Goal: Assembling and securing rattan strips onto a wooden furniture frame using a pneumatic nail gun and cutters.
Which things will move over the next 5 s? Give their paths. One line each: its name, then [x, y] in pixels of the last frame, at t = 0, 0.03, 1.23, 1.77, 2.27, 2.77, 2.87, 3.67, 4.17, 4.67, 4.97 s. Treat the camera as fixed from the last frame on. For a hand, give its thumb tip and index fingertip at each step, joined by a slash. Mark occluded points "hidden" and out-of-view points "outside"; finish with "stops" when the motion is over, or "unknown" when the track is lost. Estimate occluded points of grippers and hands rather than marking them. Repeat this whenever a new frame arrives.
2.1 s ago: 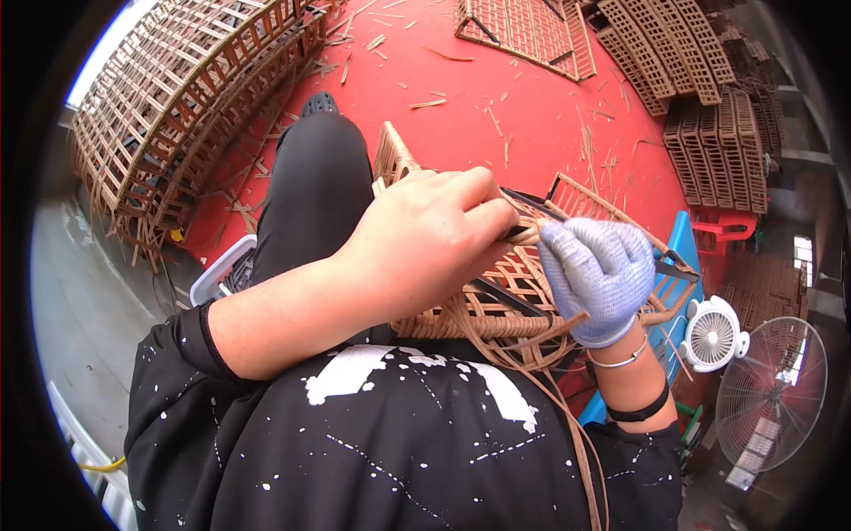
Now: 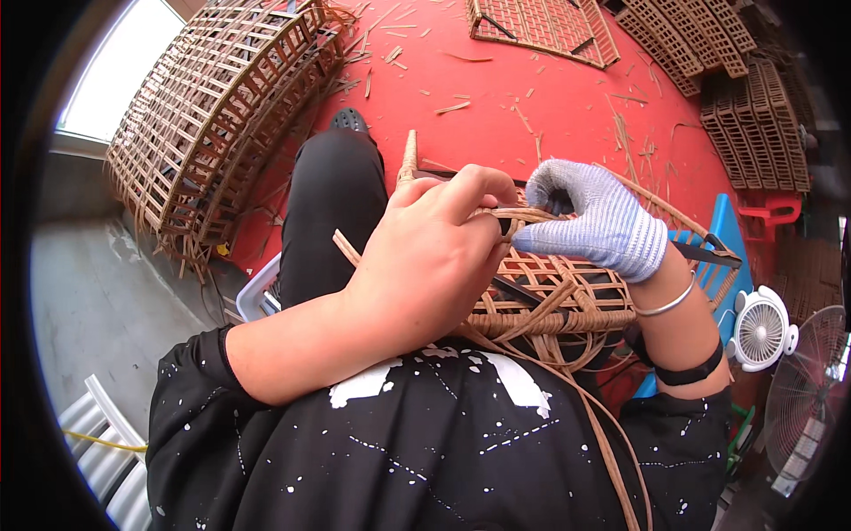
woven rattan basket frame: [545, 272] [545, 272] [547, 274] [534, 277] [530, 270] [509, 240] [506, 237] [541, 232] [599, 257] [600, 272] [559, 247]
left hand: [487, 253]/[491, 244] [486, 252]/[490, 242] [482, 223]/[476, 222] [491, 186]/[485, 176] [520, 199]/[498, 204] [519, 212]/[483, 211] [514, 207]/[476, 209] [503, 217]/[445, 200] [492, 205]/[444, 203] [445, 159]/[411, 161] [417, 159]/[383, 161]
right hand: [516, 242]/[534, 212] [514, 242]/[534, 213] [515, 222]/[538, 194] [496, 235]/[527, 210] [500, 236]/[535, 209] [500, 249]/[538, 209] [498, 255]/[533, 209] [487, 242]/[517, 206] [482, 237]/[513, 206] [475, 216]/[486, 202] [694, 356]/[709, 338]

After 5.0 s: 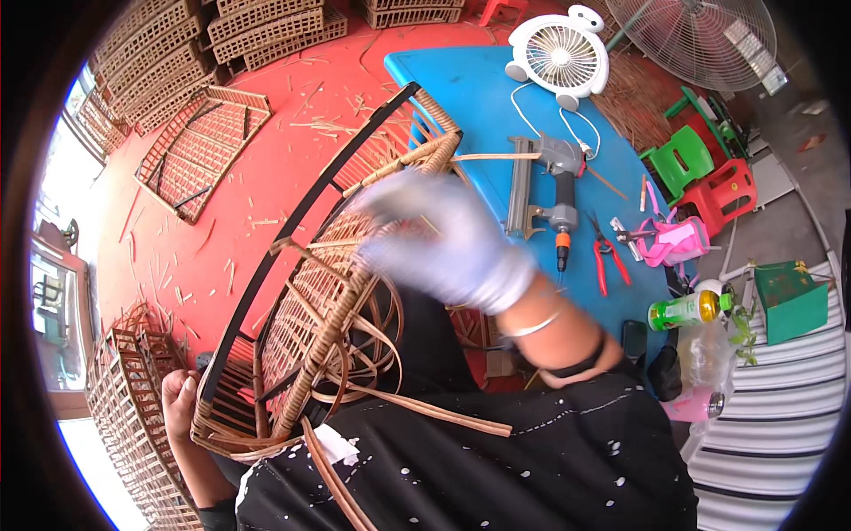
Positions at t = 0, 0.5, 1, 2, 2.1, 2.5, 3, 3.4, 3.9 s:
woven rattan basket frame: [319, 285] [330, 266] [317, 288] [239, 398] [238, 399] [248, 351] [298, 324] [253, 355] [229, 364]
gray pneumatic nail gun: [552, 186] [549, 180] [551, 178] [137, 467] [136, 475] [165, 396] [554, 217] [531, 238] [531, 238]
left hand: [191, 377]/[188, 395] [193, 386]/[190, 400] [211, 383]/[211, 406] [216, 370]/[218, 381] [215, 370]/[219, 382] [220, 370]/[220, 386] [207, 376]/[210, 399] [207, 361]/[210, 386] [179, 327]/[186, 355]
right hand: [366, 253]/[363, 216] [553, 176]/[560, 191] [559, 161]/[557, 166] [259, 436]/[255, 356] [255, 429]/[247, 374] [419, 225]/[420, 210] [604, 183]/[589, 187] [607, 145]/[634, 139] [271, 400]/[251, 383]

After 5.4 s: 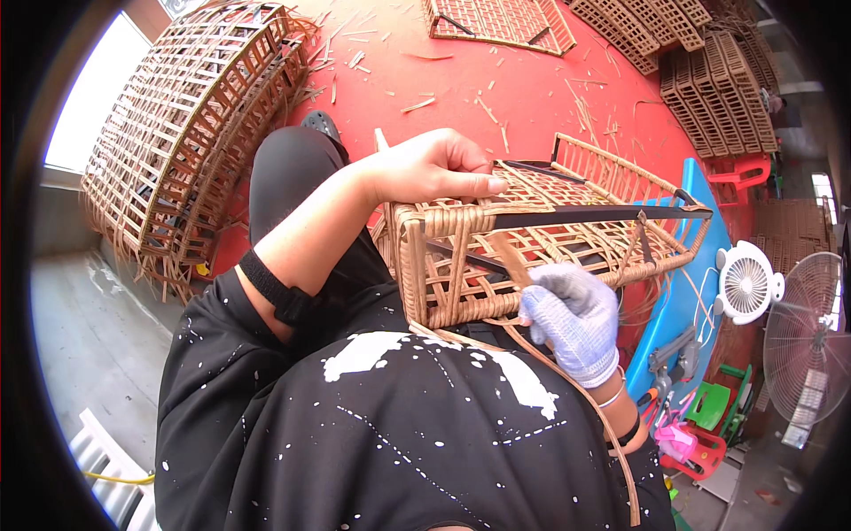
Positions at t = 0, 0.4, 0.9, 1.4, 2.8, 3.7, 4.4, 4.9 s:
woven rattan basket frame: [532, 232] [521, 231] [507, 232] [507, 231] [513, 224] [531, 225] [554, 231] [568, 257]
left hand: [500, 191]/[463, 206] [502, 196]/[457, 200] [506, 196]/[463, 202] [507, 197]/[463, 201] [502, 196]/[456, 199] [496, 198]/[454, 204] [500, 196]/[454, 200] [454, 177]/[420, 189]
right hand: [525, 293]/[521, 289] [533, 262]/[524, 268] [527, 241]/[507, 249] [510, 247]/[503, 240] [504, 215]/[499, 245] [500, 228]/[493, 261] [529, 240]/[515, 255] [693, 367]/[684, 377]

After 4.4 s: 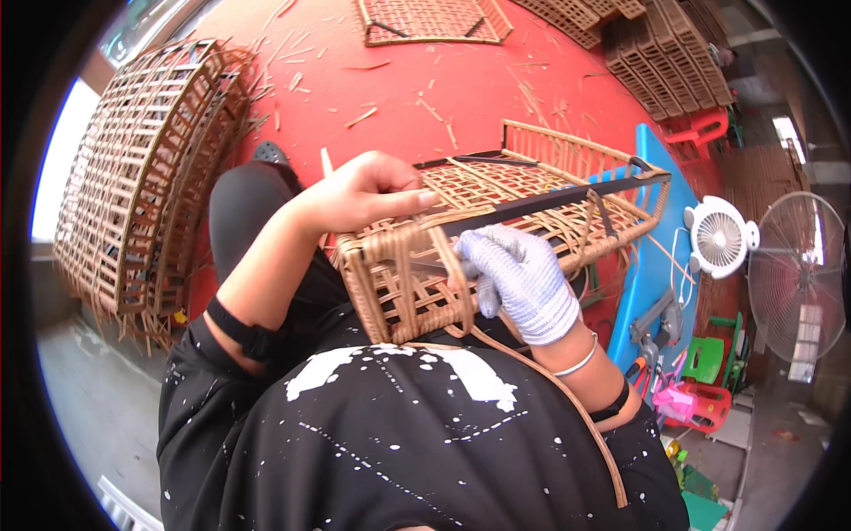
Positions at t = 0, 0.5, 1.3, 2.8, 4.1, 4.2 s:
woven rattan basket frame: [492, 226] [518, 245] [498, 231] [410, 250] stops
gray pneumatic nail gun: [657, 325] [652, 324] [651, 314] [581, 212] [528, 187] [528, 187]
left hand: [431, 201]/[387, 215] [384, 191]/[353, 210] [403, 201]/[380, 220] [443, 203]/[401, 212] [444, 208]/[411, 223] [444, 209]/[411, 223]
right hand: [465, 241]/[456, 257] [676, 324]/[669, 335] [675, 312]/[658, 314] [576, 297]/[575, 238] [518, 272]/[527, 248] [519, 269]/[528, 247]

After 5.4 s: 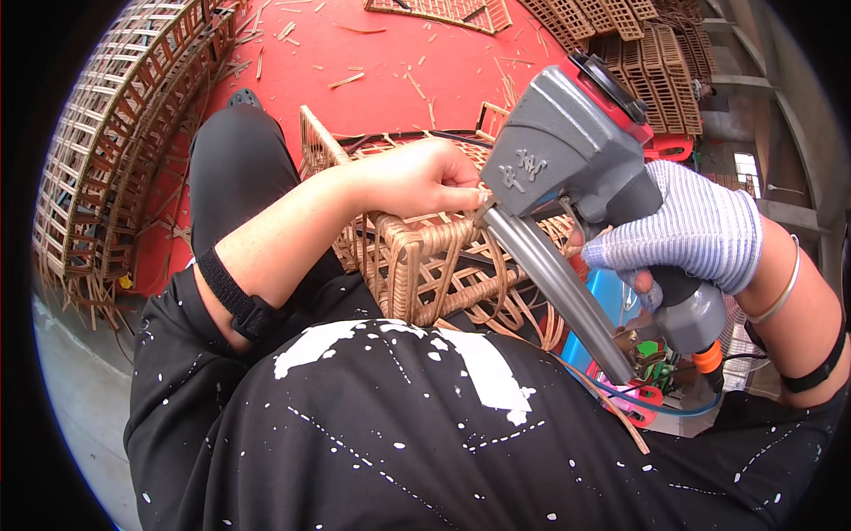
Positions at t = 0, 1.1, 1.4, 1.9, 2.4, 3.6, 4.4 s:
woven rattan basket frame: [445, 232] [449, 230] [449, 231] [450, 232] [450, 236] [536, 227] [514, 218]
gray pneumatic nail gun: [585, 186] [602, 195] [594, 190] [587, 184] [573, 174] [657, 287] [605, 294]
left hand: [477, 206]/[454, 207] [486, 206]/[435, 199] [488, 205]/[437, 200] [482, 206]/[439, 202] [478, 211]/[442, 207] [454, 193]/[436, 192] [391, 213]/[396, 183]
right hand: [591, 256]/[605, 262] [619, 268]/[627, 263] [611, 261]/[618, 257] [601, 255]/[615, 256] [600, 245]/[614, 247] [650, 293]/[634, 283] [614, 295]/[600, 302]

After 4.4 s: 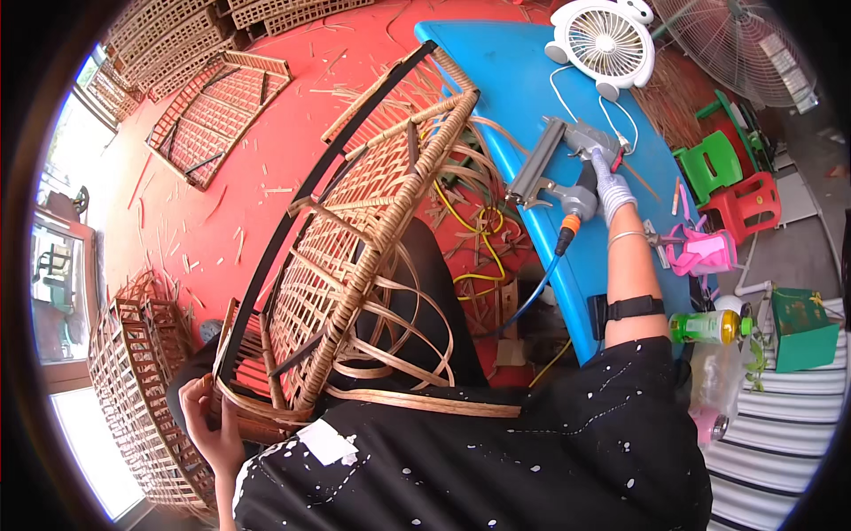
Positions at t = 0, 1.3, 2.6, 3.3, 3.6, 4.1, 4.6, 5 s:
woven rattan basket frame: [346, 252] [224, 350] [216, 362] [218, 361] [217, 360] [217, 358] [219, 358] [217, 342]
gray pneumatic nail gun: [569, 166] [548, 167] stops
red-handled cutters: hidden [656, 105] [248, 284] [253, 282] [250, 277] [248, 282] [259, 280] [494, 69]
left hand: [224, 399]/[208, 385] [208, 375]/[219, 375] [206, 379]/[213, 384] [208, 378]/[213, 383] [207, 377]/[213, 382] [207, 375]/[213, 380] [206, 373]/[213, 376] [165, 391]/[172, 381]
right hand: [586, 153]/[586, 171] [636, 131]/[640, 120] [244, 277]/[242, 266] [251, 276]/[245, 261] [245, 267]/[244, 260] [245, 275]/[243, 265] [257, 265]/[250, 258] [475, 117]/[476, 78]

